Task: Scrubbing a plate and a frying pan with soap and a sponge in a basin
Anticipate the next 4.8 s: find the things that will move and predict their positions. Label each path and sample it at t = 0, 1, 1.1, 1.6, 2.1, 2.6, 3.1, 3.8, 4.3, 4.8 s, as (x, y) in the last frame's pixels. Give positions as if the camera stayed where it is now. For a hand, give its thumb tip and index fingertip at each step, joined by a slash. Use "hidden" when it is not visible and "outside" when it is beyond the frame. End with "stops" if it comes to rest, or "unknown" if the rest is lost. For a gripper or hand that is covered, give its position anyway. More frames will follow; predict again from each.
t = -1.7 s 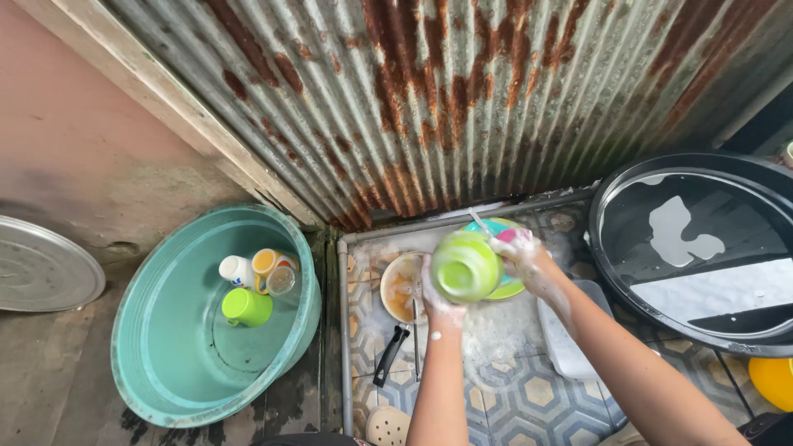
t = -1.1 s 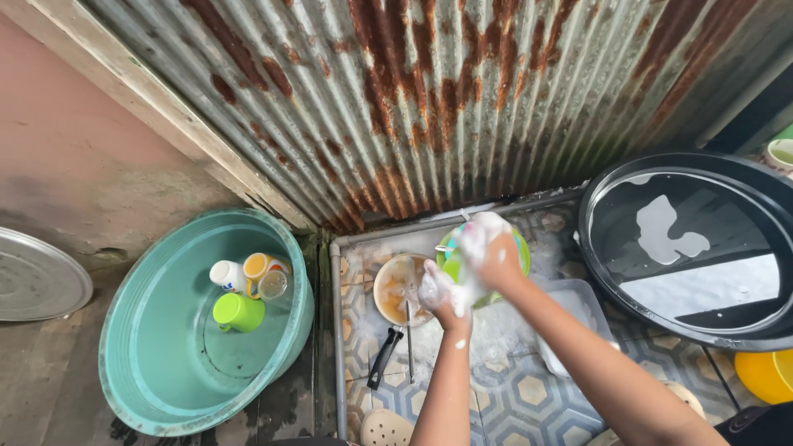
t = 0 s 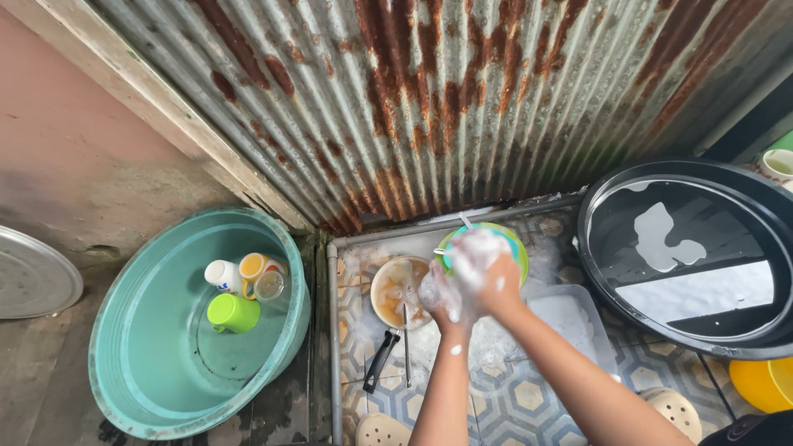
small lime green bowl: (471, 287) (472, 283) (474, 274) (467, 267) (491, 290) (466, 266) (472, 276) (468, 280) (473, 277) (479, 293)
soapy pink sponge: (468, 254) (465, 245) (482, 229) (488, 230) (484, 241) (494, 242) (482, 239) (495, 260) (484, 274) (482, 293)
left hand: (445, 273)/(435, 262) (429, 258)/(442, 262) (418, 265)/(432, 292) (420, 262)/(419, 249) (467, 262)/(471, 277) (440, 264)/(455, 251) (436, 265)/(448, 258) (428, 261)/(446, 251) (450, 260)/(463, 258) (459, 272)/(464, 273)
right hand: (444, 251)/(449, 242) (456, 254)/(457, 244) (471, 235)/(470, 226) (476, 255)/(478, 236) (462, 242)/(471, 237) (482, 248)/(493, 235) (460, 242)/(484, 228) (462, 255)/(454, 252) (456, 315)/(452, 299) (449, 337)/(463, 319)

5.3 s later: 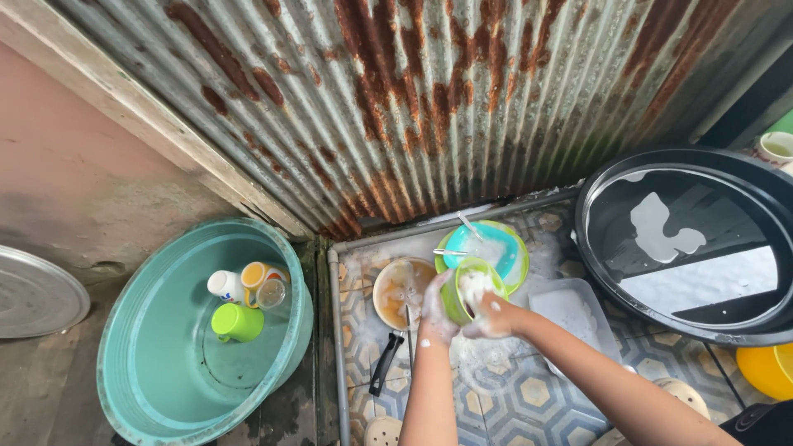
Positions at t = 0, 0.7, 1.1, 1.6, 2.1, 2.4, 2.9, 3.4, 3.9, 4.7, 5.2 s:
small lime green bowl: (472, 291) (477, 281) (466, 282) (483, 242) (492, 241) stops
soapy pink sponge: (477, 290) (477, 291) (478, 287) (481, 250) (572, 324) (562, 328) (457, 207) (465, 244) (469, 242) (484, 233) (471, 241)
long-handled metal spatula: (409, 331) (409, 331) (409, 331) (405, 290) (401, 312) (402, 296) (454, 262) (472, 318) (472, 330) (478, 330) (476, 337)
left hand: (451, 271)/(459, 271) (457, 265)/(463, 251) (438, 258)/(450, 268) (410, 291)/(406, 294) (412, 312)/(413, 311) (404, 314)/(405, 316) (464, 264)/(463, 253) (447, 253)/(464, 258) (449, 257)/(457, 269) (462, 262)/(451, 255) (459, 260)/(448, 253)
right hand: (459, 334)/(460, 315) (467, 270)/(456, 308) (478, 322)/(479, 303) (484, 260)/(490, 263) (560, 333)/(565, 333) (544, 326)/(556, 324) (430, 214)/(465, 177) (442, 261)/(452, 251) (447, 267)/(460, 245) (454, 241)/(465, 244) (445, 245)/(463, 242)

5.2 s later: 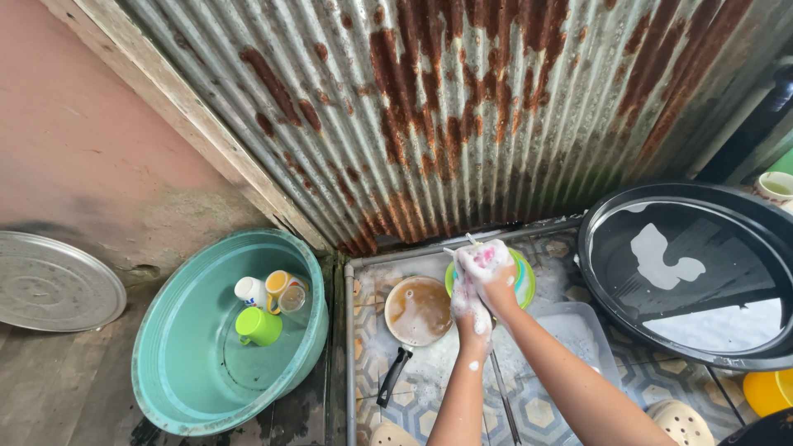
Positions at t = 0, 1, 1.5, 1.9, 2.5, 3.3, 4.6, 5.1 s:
left hand: (475, 273)/(464, 268) (471, 264)/(460, 259) (472, 272)/(475, 266) (464, 283)/(478, 287) (470, 280)/(480, 301) (471, 271)/(478, 286) (464, 272)/(476, 281) (461, 277)/(474, 280)
right hand: (462, 258)/(479, 257) (463, 260)/(477, 255) (453, 270)/(463, 233) (460, 261)/(474, 241) (463, 282)/(471, 250) (460, 280)/(465, 266) (469, 252)/(476, 245) (457, 268)/(467, 253)

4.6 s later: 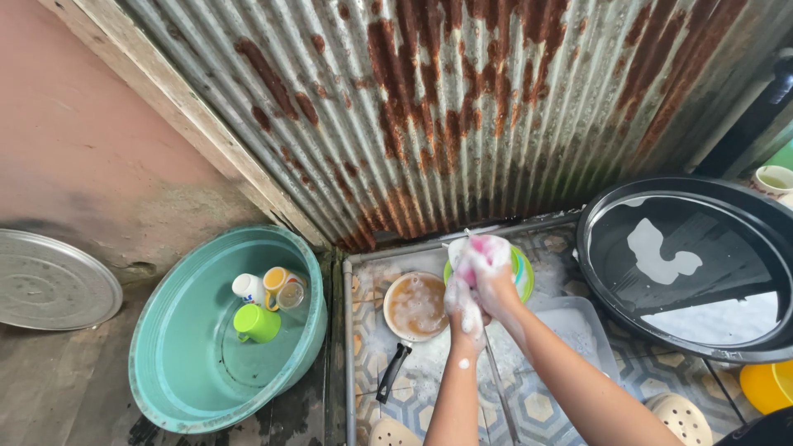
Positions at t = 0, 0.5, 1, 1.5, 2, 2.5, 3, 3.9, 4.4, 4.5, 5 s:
soapy pink sponge: (481, 249) (473, 257) (482, 244) (464, 249) (496, 231) (470, 255) (466, 268) (474, 261) (472, 274) (471, 266) (485, 246)
long-handled metal spatula: (484, 334) (485, 332) (488, 332) (475, 331) (477, 327) (464, 303) (451, 329) (454, 324) (465, 309) (466, 304) (464, 294)
left hand: (460, 271)/(473, 279) (457, 276)/(471, 278) (457, 273)/(475, 275) (428, 266)/(477, 276) (465, 267)/(481, 295) (447, 264)/(474, 274) (458, 284)/(466, 285) (459, 282)/(460, 292) (449, 290)/(473, 293) (446, 289)/(471, 293) (457, 276)/(477, 282)
right hand: (465, 250)/(472, 244) (454, 267)/(463, 252) (469, 240)/(476, 230) (452, 268)/(466, 229) (488, 232)/(475, 218) (463, 269)/(464, 245) (456, 287)/(461, 274) (462, 261)/(471, 250) (462, 286)/(457, 280) (452, 273)/(468, 263) (466, 247)/(472, 243)

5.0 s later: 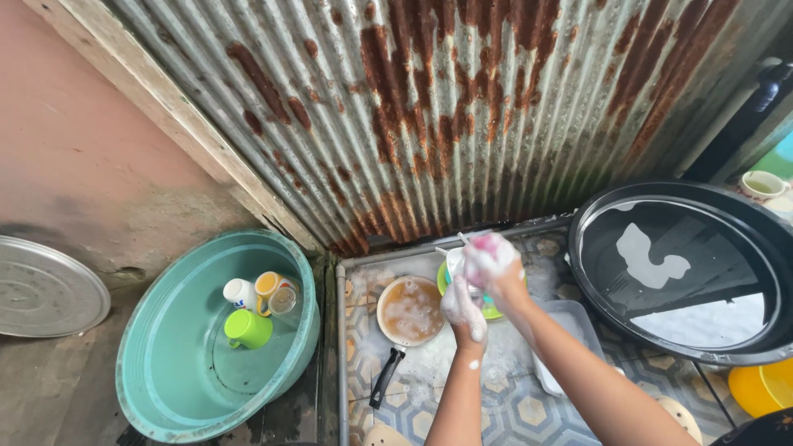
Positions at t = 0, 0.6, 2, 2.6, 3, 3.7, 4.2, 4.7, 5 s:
soapy pink sponge: (484, 248) (455, 266) (465, 235) (482, 240) (482, 239) (475, 253) (486, 241) (469, 261) (470, 258)
long-handled metal spatula: (463, 296) (468, 307) (461, 315) (462, 293) (464, 295) (457, 294) (478, 316) (473, 322) (472, 320)
left hand: (457, 277)/(477, 283) (427, 283)/(471, 270) (445, 279)/(472, 291) (453, 282)/(464, 282) (465, 282)/(477, 287) (449, 279)/(470, 287) (483, 282)/(485, 283) (487, 295)/(480, 280) (492, 302)/(479, 278)
right hand: (465, 249)/(471, 245) (443, 276)/(455, 256) (447, 239)/(465, 231) (470, 243)/(487, 233) (465, 240)/(470, 233) (455, 258)/(463, 253) (471, 247)/(474, 235) (461, 288)/(459, 244) (468, 285)/(460, 252)

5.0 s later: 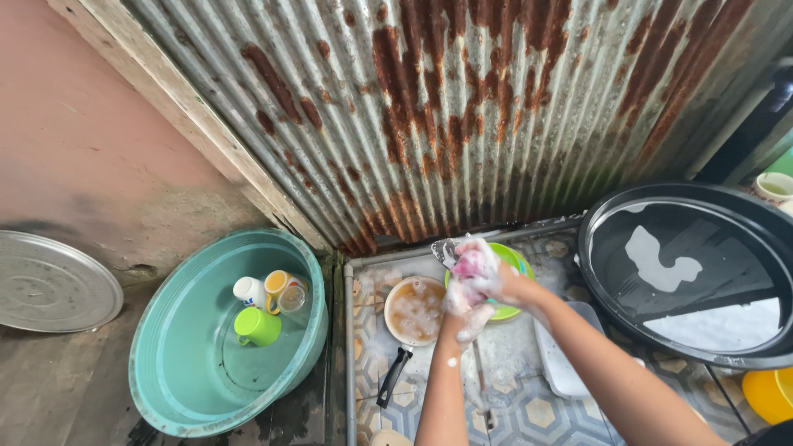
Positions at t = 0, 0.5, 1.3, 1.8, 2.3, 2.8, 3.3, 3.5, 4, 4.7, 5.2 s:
soapy pink sponge: (468, 264) (458, 263) (497, 242) (538, 334) (533, 321) (472, 251) (476, 247) (461, 258) (467, 240) (477, 248) (470, 261)
long-handled metal spatula: (470, 326) (474, 334) (469, 302) (447, 320) (462, 325) (474, 333) (474, 309) (467, 312) (471, 304) (488, 337) (484, 340)
left hand: (490, 308)/(477, 283) (505, 300)/(496, 283) (480, 286)/(474, 285) (431, 282)/(443, 281) (438, 280)/(465, 287) (469, 276)/(487, 292) (469, 277)/(495, 309) (465, 278)/(492, 313) (459, 275)/(481, 294) (457, 272)/(483, 284) (451, 270)/(486, 279)
right hand: (466, 291)/(458, 258) (441, 285)/(454, 248) (480, 228)/(494, 233) (531, 341)/(540, 345) (514, 312)/(517, 305) (461, 246)/(464, 244) (461, 243)/(467, 249) (436, 267)/(447, 267) (454, 234)/(468, 234) (463, 247)/(468, 243) (455, 249)/(461, 234)

